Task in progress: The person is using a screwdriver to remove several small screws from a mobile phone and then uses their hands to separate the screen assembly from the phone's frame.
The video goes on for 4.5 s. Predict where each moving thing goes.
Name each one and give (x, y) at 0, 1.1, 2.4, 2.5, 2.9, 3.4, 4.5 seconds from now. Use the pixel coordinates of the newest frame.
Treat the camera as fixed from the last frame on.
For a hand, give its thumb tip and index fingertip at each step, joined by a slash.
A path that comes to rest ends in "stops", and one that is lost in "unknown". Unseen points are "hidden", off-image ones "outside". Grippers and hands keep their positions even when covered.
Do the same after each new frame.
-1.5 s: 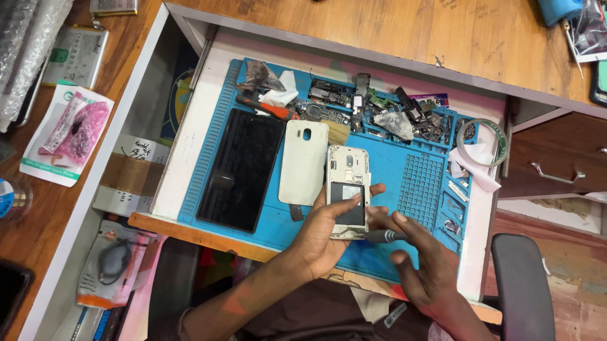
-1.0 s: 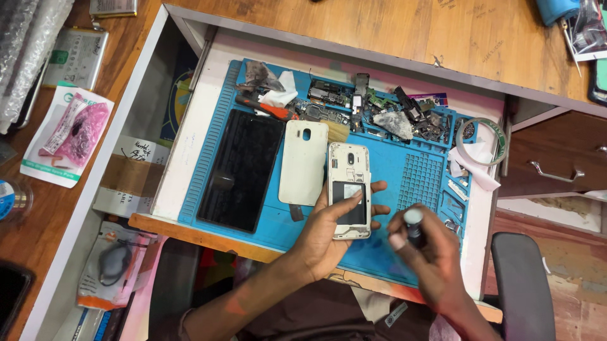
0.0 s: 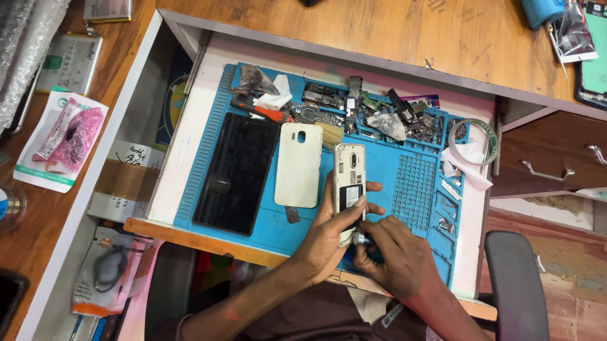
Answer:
gray precision screwdriver: (362, 240) (364, 240) (410, 202) (410, 207) (376, 219) (366, 237) (344, 232)
left hand: (362, 201)/(357, 164) (365, 204)/(363, 170) (323, 172)/(365, 171) (323, 177)/(368, 177) (332, 180)/(366, 192) (328, 185)/(370, 190) (330, 179)/(366, 185)
right hand: (358, 244)/(361, 228) (360, 243)/(368, 228) (400, 215)/(419, 174) (412, 209)/(443, 166) (376, 217)/(399, 176) (366, 237)/(387, 211) (362, 234)/(352, 223)

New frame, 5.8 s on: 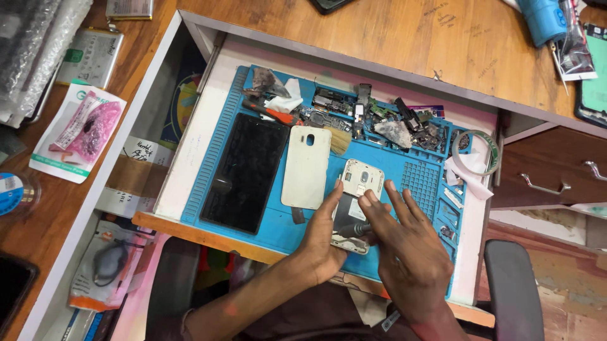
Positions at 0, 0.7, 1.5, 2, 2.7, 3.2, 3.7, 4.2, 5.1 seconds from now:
gray precision screwdriver: (355, 231) (355, 235) (355, 235) (358, 234) (357, 234) (360, 233) (358, 229) (395, 209) (348, 231)
left hand: (337, 184)/(369, 191) (339, 186)/(372, 193) (341, 182)/(374, 189) (338, 188)/(367, 193) (340, 182)/(371, 189) (340, 184)/(371, 190) (339, 184)/(373, 194) (339, 183)/(371, 195) (345, 186)/(383, 188)
right hand: (380, 227)/(365, 197) (389, 224)/(365, 198) (364, 240)/(365, 205) (386, 237)/(368, 203) (377, 238)/(368, 206) (373, 238)/(373, 203) (386, 236)/(374, 197) (406, 206)/(395, 191) (348, 247)/(355, 227)

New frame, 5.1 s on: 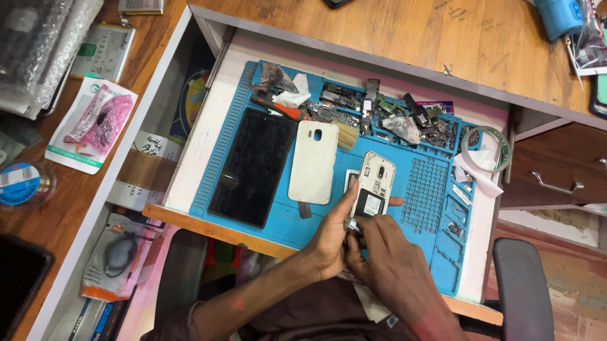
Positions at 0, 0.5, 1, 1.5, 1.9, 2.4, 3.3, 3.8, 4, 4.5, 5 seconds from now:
gold smartphone: (372, 199) (377, 201) (375, 201) (370, 198) (372, 198) (371, 197) (334, 168) (337, 170) (346, 174) (366, 192) (394, 236)
gray precision screwdriver: (353, 226) (361, 231) (362, 231) (373, 241) (374, 239) (374, 238) (388, 237) (388, 238) (427, 199) (417, 192) (417, 192)
left hand: (350, 181)/(388, 184) (357, 186)/(390, 192) (355, 182)/(396, 198) (355, 186)/(375, 174) (359, 187)/(376, 174) (359, 187)/(378, 176) (300, 157)/(352, 145) (304, 155)/(358, 145) (305, 156)/(368, 145) (360, 205)/(372, 148) (393, 249)/(408, 208)
right hand: (352, 243)/(359, 222) (357, 254)/(366, 230) (356, 249)/(365, 228) (356, 248)/(370, 237) (358, 249)/(369, 241) (357, 242)/(368, 231) (384, 244)/(389, 235) (379, 248)/(378, 232) (419, 204)/(429, 187) (386, 240)/(386, 206) (435, 204)/(455, 177)

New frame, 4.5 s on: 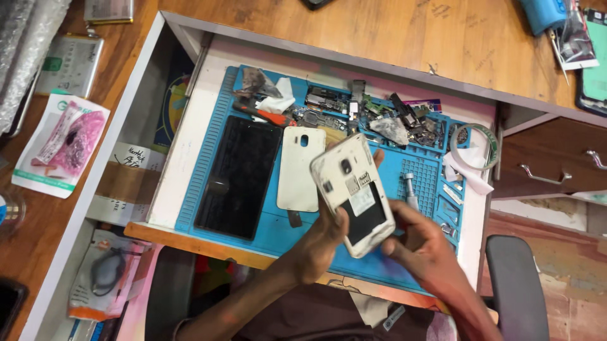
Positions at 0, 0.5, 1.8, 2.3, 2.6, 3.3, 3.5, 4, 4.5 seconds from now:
gold smartphone: (353, 195) (383, 239) (299, 166) (305, 163) (308, 170) (304, 170) (304, 170) (301, 176) (301, 177)
small flat black pry tool: (295, 219) (295, 219) hidden (352, 208) (354, 197) (348, 206) (346, 206) (339, 209) (338, 206)
left hand: (345, 213)/(356, 151) (382, 254)/(396, 209) (293, 168)/(310, 139) (324, 175)/(308, 136) (332, 171)/(316, 140) (333, 174)/(311, 145) (333, 174)/(310, 145) (332, 175)/(313, 162) (333, 180)/(325, 176)
right hand: (376, 242)/(375, 207) (424, 202)/(443, 174) (321, 217)/(310, 205) (358, 213)/(355, 207) (364, 211)/(364, 194) (357, 215)/(359, 203) (353, 214)/(358, 202) (343, 213)/(347, 209) (343, 212)/(353, 206)

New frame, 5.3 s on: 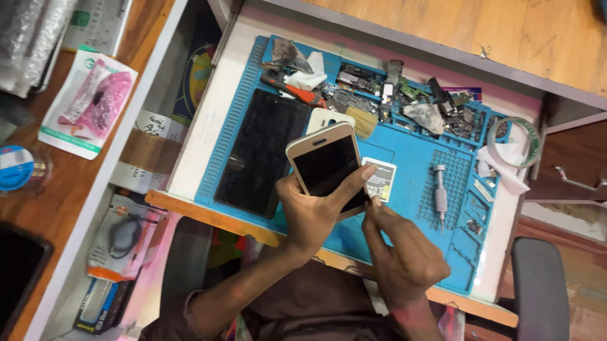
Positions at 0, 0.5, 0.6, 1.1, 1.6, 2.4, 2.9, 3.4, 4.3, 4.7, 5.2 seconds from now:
gold smartphone: (330, 171) (330, 169) (326, 170) (329, 168) (326, 172) (325, 170) (329, 174) (334, 177) (350, 182) stops
small flat black pry tool: (369, 202) (372, 202) (378, 204) (377, 208) (370, 216) (365, 216) (369, 213) (367, 214) (375, 200) hidden hidden
left hand: (366, 177)/(357, 176) (365, 172)/(356, 171) (358, 168)/(348, 165) (353, 163)/(347, 160) (363, 178)/(345, 159) (357, 174)/(326, 134) (366, 178)/(308, 129) (356, 181)/(318, 113) (366, 188)/(337, 133) (358, 181)/(346, 132) (368, 184)/(341, 140)
right hand: (368, 206)/(375, 208) (372, 207)/(385, 200) (377, 209)/(390, 202) (377, 214)/(385, 204) (378, 224)/(380, 208) (372, 220)/(376, 206) (376, 220)/(382, 207) (370, 219)/(374, 204) (377, 203)/(386, 193) (370, 210)/(379, 202) (366, 208)/(378, 201)

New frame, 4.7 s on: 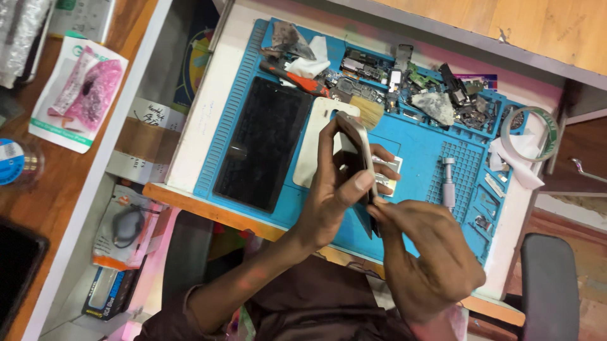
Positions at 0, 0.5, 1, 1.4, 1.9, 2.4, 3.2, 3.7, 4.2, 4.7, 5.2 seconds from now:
gold smartphone: (357, 173) (354, 174) (351, 176) (357, 173) (361, 170) (360, 175) (369, 185) (378, 187) (381, 179) (384, 183) (387, 191)
small flat black pry tool: hidden hidden hidden hidden hidden hidden hidden (409, 189) (409, 188) (414, 186) (420, 195)
left hand: (365, 176)/(355, 120) (376, 179)/(349, 128) (385, 176)/(350, 139) (380, 179)/(354, 126) (377, 200)/(352, 100) (383, 198)/(366, 117) (384, 185)/(377, 123) (394, 198)/(387, 148) (400, 198)/(380, 160) (396, 219)/(401, 151) (395, 226)/(408, 166)
right hand: (377, 207)/(388, 199) (374, 205)/(386, 197) (382, 202)/(394, 195) (385, 199)/(395, 190) (387, 204)/(393, 197) (378, 200)/(387, 191) (383, 208)/(391, 193) (420, 191)/(432, 177) (417, 189)/(426, 196) (423, 189)/(430, 177) (427, 191)/(433, 188)

